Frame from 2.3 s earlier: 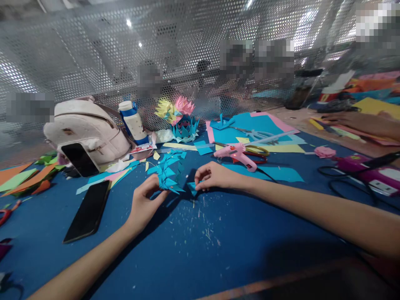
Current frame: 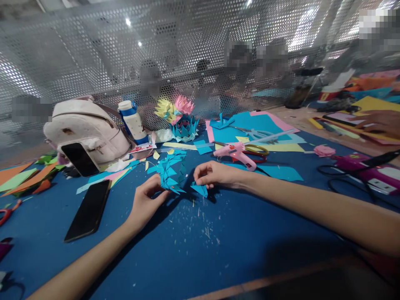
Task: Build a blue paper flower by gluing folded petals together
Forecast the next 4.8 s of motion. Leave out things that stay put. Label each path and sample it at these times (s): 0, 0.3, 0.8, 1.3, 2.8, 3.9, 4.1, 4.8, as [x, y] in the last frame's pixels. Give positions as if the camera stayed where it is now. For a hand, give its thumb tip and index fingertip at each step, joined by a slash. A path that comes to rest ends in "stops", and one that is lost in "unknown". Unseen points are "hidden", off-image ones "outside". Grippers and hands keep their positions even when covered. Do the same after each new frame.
folded blue paper petal: [200, 190] [198, 197] [198, 201] [199, 203] [198, 201] [199, 199] [199, 197] [187, 171]
right hand: [194, 186]/[197, 183] [196, 192]/[198, 190] [193, 195]/[195, 195] [195, 199]/[195, 200] [198, 199]/[201, 199] [203, 197]/[203, 194] [203, 198]/[205, 195] [195, 173]/[191, 176]

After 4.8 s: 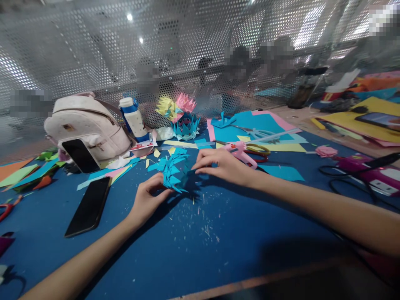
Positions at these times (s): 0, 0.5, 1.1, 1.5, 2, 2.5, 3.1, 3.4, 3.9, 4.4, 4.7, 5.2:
spiky blue paper flower ring: [176, 172] [173, 174] [171, 172] [174, 174] [176, 175] [176, 177] [176, 178] [165, 167] [173, 175] [185, 184] stops
left hand: [173, 189]/[174, 191] [175, 188]/[174, 189] [173, 187]/[173, 187] [172, 184]/[171, 181] [171, 182]/[170, 183] [172, 182]/[169, 184] [171, 181]/[170, 183] [167, 181]/[164, 180] [162, 188]/[166, 194] [168, 196]/[171, 202] [172, 198]/[175, 204] [173, 201]/[174, 204]
right hand: [195, 172]/[192, 174] [190, 169]/[191, 176] [184, 176]/[186, 179] [184, 179]/[182, 183] [181, 179]/[178, 183] [181, 180]/[178, 185] [180, 182]/[178, 185] [178, 174]/[175, 174] [178, 174]/[187, 172] [180, 183]/[185, 180] [179, 189]/[186, 182] [176, 189]/[187, 183]

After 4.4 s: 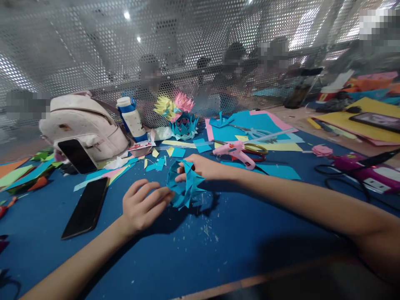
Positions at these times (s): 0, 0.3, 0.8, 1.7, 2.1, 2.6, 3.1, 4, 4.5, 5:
spiky blue paper flower ring: [184, 184] [186, 186] [186, 186] [188, 187] [188, 188] [189, 187] [188, 186] [188, 188] [189, 187] [192, 192]
left hand: [167, 196]/[170, 202] [171, 198]/[175, 203] [173, 201]/[173, 204] [173, 201]/[175, 202] [173, 200]/[175, 204] [170, 202]/[175, 198] [170, 202]/[177, 198] [170, 201]/[173, 202] [174, 201]/[175, 203] [178, 208]/[179, 208]
right hand: [179, 183]/[184, 179] [178, 189]/[186, 182] [175, 189]/[187, 183] [170, 187]/[170, 181] [171, 186]/[167, 180] [173, 186]/[172, 184] [177, 189]/[182, 179] [176, 187]/[188, 182] [174, 184]/[183, 177] [172, 184]/[177, 182]

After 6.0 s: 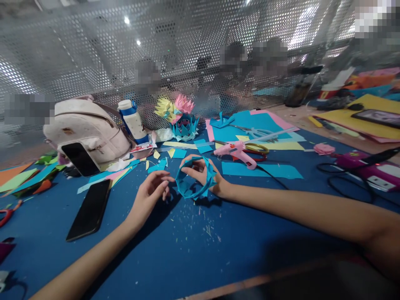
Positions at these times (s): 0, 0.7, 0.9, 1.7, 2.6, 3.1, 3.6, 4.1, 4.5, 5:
spiky blue paper flower ring: [196, 178] [194, 193] [184, 187] [153, 167] [152, 163] stops
small blue paper square: [179, 153] [179, 153] [179, 153] [179, 153] [179, 153] [180, 155] [182, 159] [188, 192] [194, 203] [195, 203]
left hand: [168, 180]/[170, 175] [184, 200]/[179, 195] unknown
right hand: [181, 169]/[177, 167] [178, 183]/[177, 179] [179, 177]/[176, 173] [185, 179]/[178, 185] [185, 194]/[179, 203] [184, 197]/[180, 206] [186, 160]/[190, 156] [193, 191]/[200, 191] [200, 198]/[200, 199] [205, 204]/[196, 207]

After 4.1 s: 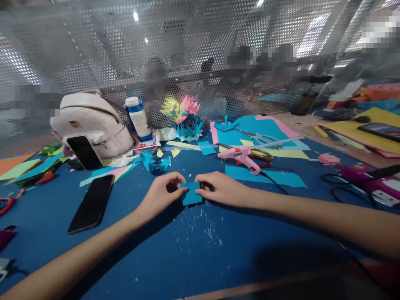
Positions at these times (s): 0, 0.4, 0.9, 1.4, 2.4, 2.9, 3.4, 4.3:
small blue paper square: [192, 193] [196, 205] stops
left hand: [187, 190]/[185, 188] [189, 201]/[191, 201] [188, 208]/[195, 207] [186, 215]/[191, 209] [194, 200]/[189, 204] [190, 200]/[196, 202] [190, 200]/[190, 204] [187, 210]/[198, 208]
right hand: [196, 192]/[203, 193] [202, 201]/[202, 201] [207, 207]/[198, 209] [208, 205]/[204, 201] [201, 201]/[208, 202] [204, 201]/[199, 202] [202, 201]/[204, 203] [208, 202]/[200, 207]

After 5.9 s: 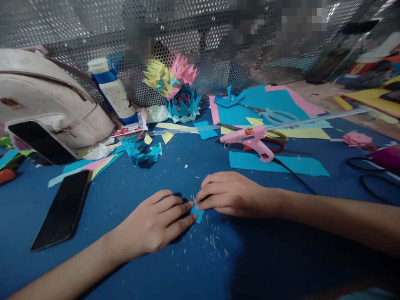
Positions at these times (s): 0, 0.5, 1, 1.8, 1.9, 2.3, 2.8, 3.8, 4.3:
small blue paper square: [198, 212] [199, 211] [193, 212] [198, 208] [197, 208] [197, 201] [201, 208] [202, 212] [201, 212]
left hand: [188, 224]/[197, 217] [189, 233]/[198, 219] [179, 246]/[194, 217] [191, 210]/[185, 203] [191, 207]/[185, 203] [188, 196]/[185, 199] [190, 200]/[192, 200] [188, 208]/[195, 207] [190, 209]/[195, 208]
right hand: [210, 205]/[197, 209] [209, 208]/[199, 209] [206, 215]/[194, 209] [206, 212]/[202, 198] [203, 208]/[203, 198] [204, 201]/[214, 203] [201, 199]/[207, 201] [205, 203]/[203, 205] [212, 208]/[200, 207]

